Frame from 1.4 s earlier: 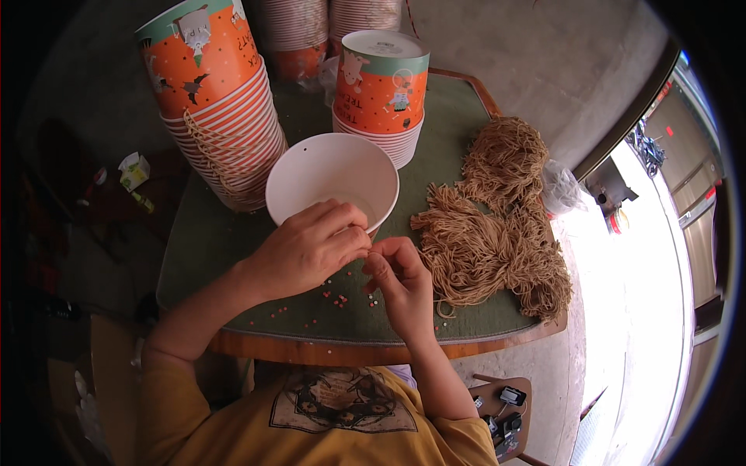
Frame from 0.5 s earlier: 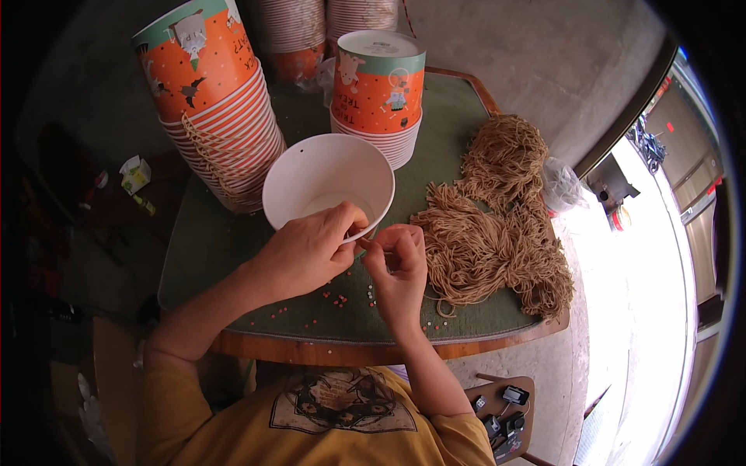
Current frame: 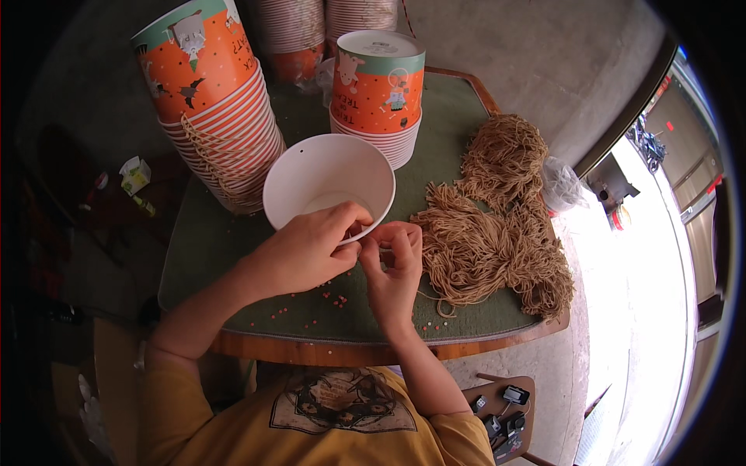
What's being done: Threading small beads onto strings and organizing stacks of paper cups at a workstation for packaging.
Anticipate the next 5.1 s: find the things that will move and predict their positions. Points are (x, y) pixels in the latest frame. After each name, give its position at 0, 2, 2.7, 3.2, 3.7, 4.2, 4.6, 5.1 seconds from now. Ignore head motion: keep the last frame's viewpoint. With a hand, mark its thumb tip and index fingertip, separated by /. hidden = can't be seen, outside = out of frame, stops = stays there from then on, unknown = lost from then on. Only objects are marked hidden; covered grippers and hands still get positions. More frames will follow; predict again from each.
piece of tan twine: (365, 239) (366, 233) (370, 260) (359, 261) (360, 244) (363, 242) (367, 236) (367, 213)
left hand: (353, 246)/(360, 223) (355, 226)/(352, 230) (357, 278)/(368, 254) (350, 267)/(352, 258) (349, 247)/(355, 226) (353, 238)/(370, 216) (364, 226)/(360, 229) (352, 204)/(352, 202)
right hand: (364, 243)/(372, 239) (367, 235)/(370, 242) (375, 263)/(373, 268) (362, 265)/(360, 271) (367, 241)/(372, 245) (370, 240)/(375, 242) (370, 241)/(377, 244) (383, 223)/(386, 217)

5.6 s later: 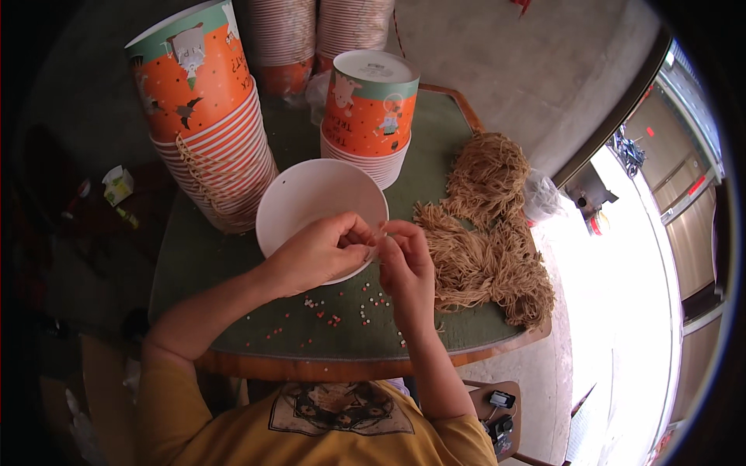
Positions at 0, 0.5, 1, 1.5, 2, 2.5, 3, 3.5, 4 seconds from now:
piece of tan twine: (380, 238) (353, 277) (390, 250) (391, 243) (375, 245) (386, 251) (376, 247) (376, 250) (369, 251)
left hand: (370, 251)/(374, 242) (370, 242)/(373, 242) (383, 256)/(381, 262) (382, 246)/(382, 252) (372, 241)/(381, 240) (374, 249)/(381, 235) (364, 252)/(379, 230) (368, 256)/(364, 249) (360, 251)/(362, 243)
right hand: (385, 242)/(384, 234) (339, 307)/(342, 302) (390, 202)/(390, 218) (389, 257)/(401, 253) (377, 262)/(378, 250) (398, 252)/(402, 240) (383, 252)/(387, 252) (382, 251)/(381, 253) (372, 260)/(377, 260)

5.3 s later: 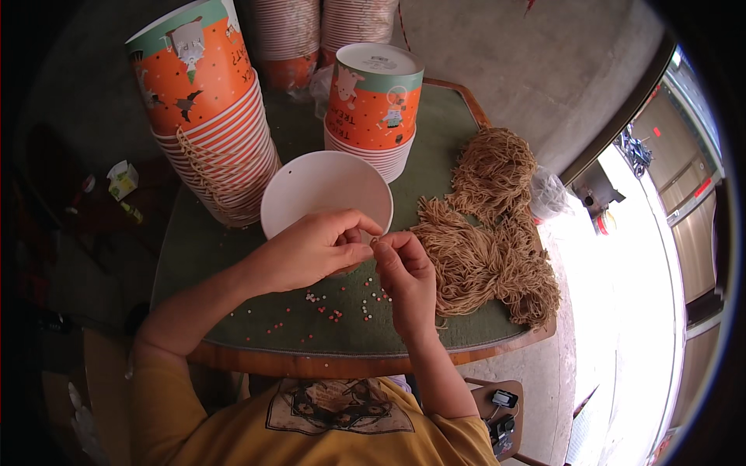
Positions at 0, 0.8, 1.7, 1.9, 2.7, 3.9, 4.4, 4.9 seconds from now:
piece of tan twine: (374, 240) (373, 247) (373, 247) (375, 246) (377, 250) (379, 255) (374, 251) (368, 255)
left hand: (369, 247)/(374, 240) (362, 250)/(362, 241) (363, 246)/(364, 235) (367, 244)/(364, 226) (371, 250)/(374, 225) (370, 258)/(378, 237) (365, 253)/(377, 233) (360, 243)/(360, 238)
right hand: (381, 246)/(377, 249) (374, 253)/(380, 253) (373, 256)/(381, 254) (382, 247)/(383, 247) (389, 257)/(383, 251) (383, 261)/(384, 257) (384, 252)/(381, 251) (375, 259)/(370, 261)

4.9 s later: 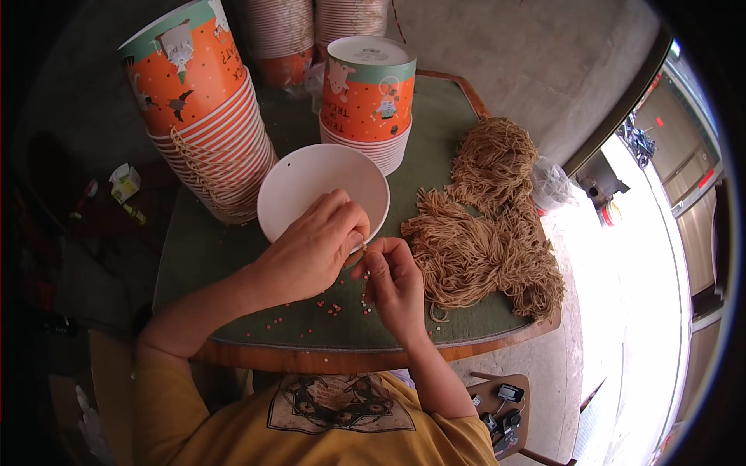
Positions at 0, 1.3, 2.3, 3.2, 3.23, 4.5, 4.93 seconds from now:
orange paper bucket with white interior: (324, 198) (324, 198) (323, 187) (313, 221) stops
piece of tan twine: (364, 248) (349, 286) (301, 304) (376, 201) (381, 203) (378, 216) (378, 214)
left hand: (355, 236)/(355, 231) (342, 279)/(349, 277) (310, 251)/(318, 248) (257, 214)/(254, 210) (257, 218)/(257, 213) (342, 304)/(334, 312) (318, 272)/(317, 260)
right hand: (372, 252)/(367, 254) (345, 315)/(338, 313) (310, 346)/(303, 335) (428, 213)/(425, 223) (429, 214)/(427, 223) (353, 312)/(355, 299) (356, 276)/(368, 280)

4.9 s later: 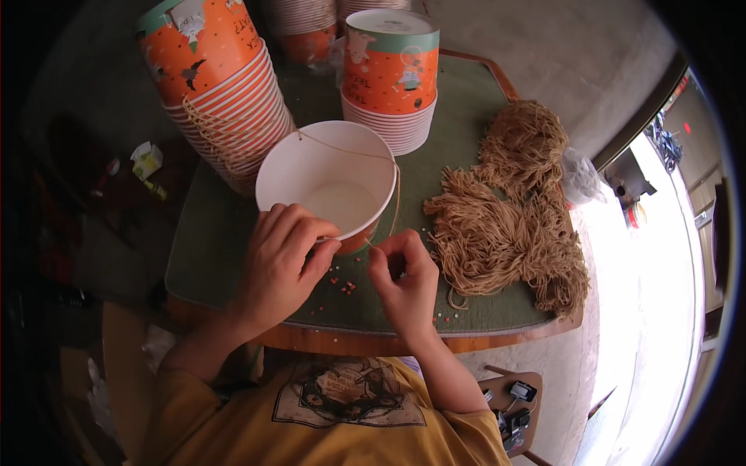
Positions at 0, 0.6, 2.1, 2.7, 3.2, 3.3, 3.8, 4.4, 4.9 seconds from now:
piece of tan twine: (397, 186) (398, 180) (401, 182) (388, 204) (393, 214) (395, 215) (401, 196) (389, 216) (380, 222)
left hand: (331, 245)/(330, 231) (331, 229)/(336, 216) (370, 215)/(371, 215) (379, 229)/(380, 231) (381, 226)/(380, 227) (381, 225)/(381, 226) (381, 224)/(378, 227) (375, 217)/(382, 219) (366, 233)/(379, 214)
right hand: (372, 252)/(384, 257) (368, 237)/(376, 244) (394, 250)/(400, 246) (402, 218)/(405, 214) (393, 234)/(405, 230) (399, 231)/(409, 227) (399, 234)/(405, 230) (376, 246)/(379, 234) (393, 237)/(403, 220)

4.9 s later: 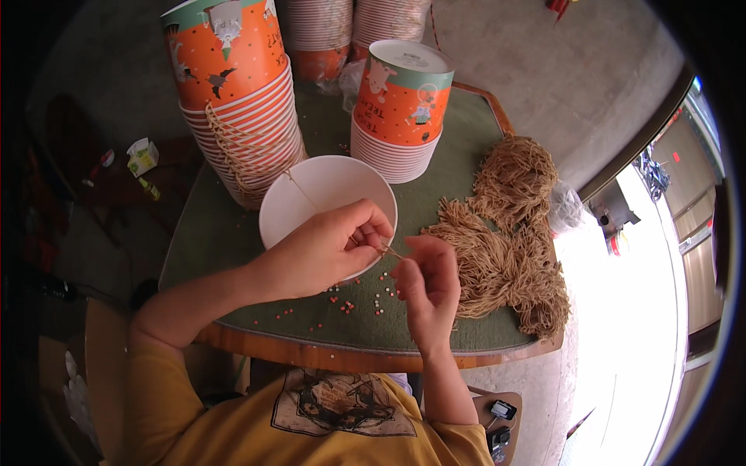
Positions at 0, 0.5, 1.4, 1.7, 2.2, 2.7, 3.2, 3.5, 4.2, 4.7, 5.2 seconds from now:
piece of tan twine: (387, 248) (386, 258) (380, 260) (378, 249) (371, 256) (377, 256) (375, 264) (378, 264) (378, 267) (372, 264) (375, 261)
left hand: (374, 257)/(386, 241) (375, 257)/(395, 238) (361, 260)/(369, 254) (358, 255)/(366, 249) (354, 266)/(375, 248) (364, 257)/(377, 247) (368, 265)/(370, 261) (367, 263)/(365, 255) (366, 273)/(371, 261) (360, 263)/(363, 253) (365, 264)/(365, 252)
right hand: (398, 263)/(408, 248) (382, 264)/(393, 259) (373, 267)/(384, 266) (366, 270)/(377, 271) (377, 263)/(380, 267) (381, 261)/(379, 265) (373, 271)/(379, 270) (378, 273)/(386, 269) (376, 272)/(384, 271) (369, 274)/(378, 271) (377, 266)/(383, 268)

